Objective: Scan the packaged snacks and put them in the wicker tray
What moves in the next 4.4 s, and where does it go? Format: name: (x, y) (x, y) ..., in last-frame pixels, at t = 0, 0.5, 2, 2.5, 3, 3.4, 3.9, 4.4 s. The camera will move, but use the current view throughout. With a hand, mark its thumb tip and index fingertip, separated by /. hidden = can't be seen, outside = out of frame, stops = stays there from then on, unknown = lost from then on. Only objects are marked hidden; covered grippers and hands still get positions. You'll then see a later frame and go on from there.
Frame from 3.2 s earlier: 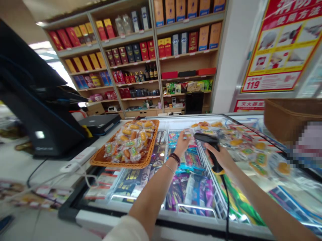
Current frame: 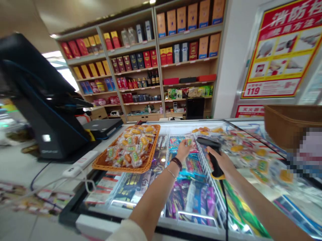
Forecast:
black and yellow barcode scanner: (212, 149) (187, 142) (220, 149) (215, 151) (215, 151) (216, 149) (184, 139) (227, 138)
wrapped snack cake: (189, 142) (140, 129) hidden hidden hidden hidden hidden hidden
wrapped snack cake: hidden hidden (189, 141) (191, 141) (191, 141) (188, 141) (139, 132) hidden
left hand: (194, 143)/(191, 141) (146, 129)/(142, 122) (192, 142)/(190, 138) (195, 143)/(189, 135) (195, 143)/(191, 136) (192, 142)/(187, 136) (141, 134)/(142, 126) (186, 136)/(190, 130)
right hand: (204, 146)/(209, 153) (181, 140)/(183, 144) (213, 146)/(215, 153) (208, 149)/(213, 159) (208, 149)/(213, 161) (208, 147)/(211, 152) (178, 137)/(181, 141) (220, 135)/(221, 139)

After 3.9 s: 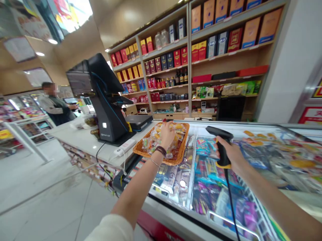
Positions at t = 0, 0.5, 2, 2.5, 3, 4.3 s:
black and yellow barcode scanner: (222, 139) (288, 147) (249, 151) (247, 153) (239, 146) (269, 156)
wrapped snack cake: hidden hidden (220, 140) (215, 137) (210, 133) (228, 142)
left hand: (173, 129)/(174, 122) (222, 137)/(226, 131) (224, 139)/(220, 137) unknown
right hand: (215, 137)/(216, 141) (275, 141)/(276, 147) (241, 148)/(246, 160) (239, 151)/(244, 162) (230, 142)/(234, 153) (258, 150)/(262, 159)

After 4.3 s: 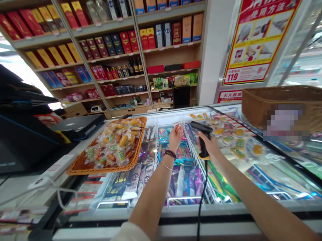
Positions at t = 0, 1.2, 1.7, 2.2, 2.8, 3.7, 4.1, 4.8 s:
black and yellow barcode scanner: (203, 133) (198, 136) (197, 136) (172, 130) (196, 124) (228, 126) (226, 125) (199, 135)
wrapped snack cake: (179, 129) (180, 127) (180, 128) (137, 122) hidden hidden hidden hidden
wrapped snack cake: hidden hidden hidden hidden hidden (198, 121) (186, 129) (175, 129)
left hand: (180, 130)/(182, 128) (183, 129)/(183, 125) (183, 130)/(183, 126) (140, 125)/(139, 119) (160, 122)/(163, 115) (201, 121)/(201, 123) (188, 131)/(187, 128) (180, 129)/(175, 125)
right hand: (196, 131)/(200, 137) (191, 135)/(196, 145) (190, 135)/(194, 143) (166, 128)/(168, 133) (190, 122)/(192, 127) (221, 122)/(224, 129) (219, 123)/(223, 130) (194, 135)/(197, 142)

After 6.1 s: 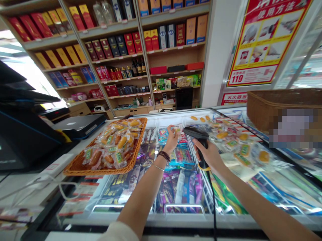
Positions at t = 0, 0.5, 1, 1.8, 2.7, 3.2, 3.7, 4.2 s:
black and yellow barcode scanner: (199, 139) (199, 139) (200, 140) (199, 140) (200, 127) (286, 129) (247, 134) (193, 131)
wrapped snack cake: (176, 131) (177, 130) (177, 129) (177, 131) (130, 118) hidden hidden hidden
wrapped snack cake: (242, 160) (242, 160) (242, 160) (242, 160) hidden hidden (213, 131) (176, 135)
left hand: (181, 131)/(174, 127) (181, 130)/(174, 125) (181, 131)/(174, 126) (178, 128)/(180, 127) (132, 118)/(131, 111) (250, 153)/(252, 136) (207, 139)/(214, 133) (178, 132)/(173, 130)
right hand: (192, 139)/(197, 149) (193, 138)/(198, 149) (192, 139)/(198, 150) (192, 139)/(197, 149) (192, 124)/(195, 128) (275, 123)/(272, 128) (239, 129)/(241, 138) (187, 128)/(191, 136)

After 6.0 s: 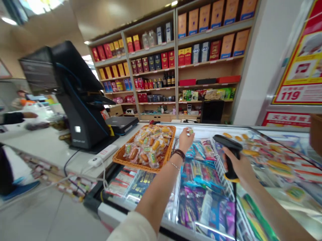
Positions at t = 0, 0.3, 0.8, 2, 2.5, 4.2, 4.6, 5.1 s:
black and yellow barcode scanner: (230, 150) (226, 146) (255, 157) (234, 158) (229, 159) (299, 156) outside (242, 153)
wrapped snack cake: (189, 132) (157, 126) hidden hidden hidden hidden hidden hidden
wrapped snack cake: (296, 193) (296, 193) (296, 193) (296, 193) (296, 193) hidden (293, 180) (200, 149)
left hand: (193, 134)/(190, 129) (159, 129)/(160, 124) (215, 147)/(207, 146) (209, 139)/(210, 142) (205, 137)/(205, 139) (215, 142)/(218, 138) (299, 192)/(303, 187) (204, 146)/(198, 142)
right hand: (221, 148)/(226, 157) (217, 145)/(222, 152) (245, 152)/(249, 162) (228, 159)/(235, 168) (224, 161)/(232, 171) (284, 151)/(290, 159) outside (234, 149)/(239, 158)

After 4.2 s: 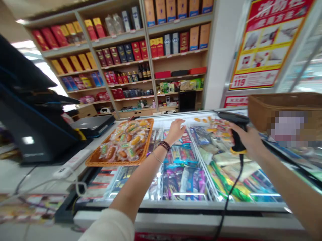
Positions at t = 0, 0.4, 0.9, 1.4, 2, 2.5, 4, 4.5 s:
black and yellow barcode scanner: (235, 125) (278, 137) (204, 131) (191, 138) (186, 138) (186, 139) hidden (209, 126)
wrapped snack cake: hidden (238, 143) (175, 135) (172, 134) (171, 134) (172, 133) (123, 127) hidden
left hand: (185, 126)/(188, 123) (240, 151)/(242, 147) (179, 132)/(174, 130) (179, 133)/(176, 131) (179, 135)/(177, 132) (178, 135)/(177, 132) (131, 129)/(130, 122) (196, 134)/(199, 128)
right hand: (228, 124)/(231, 129) (267, 133)/(274, 141) (198, 129)/(203, 136) (186, 138)/(191, 144) (182, 140)/(188, 147) (182, 140)/(188, 147) unknown

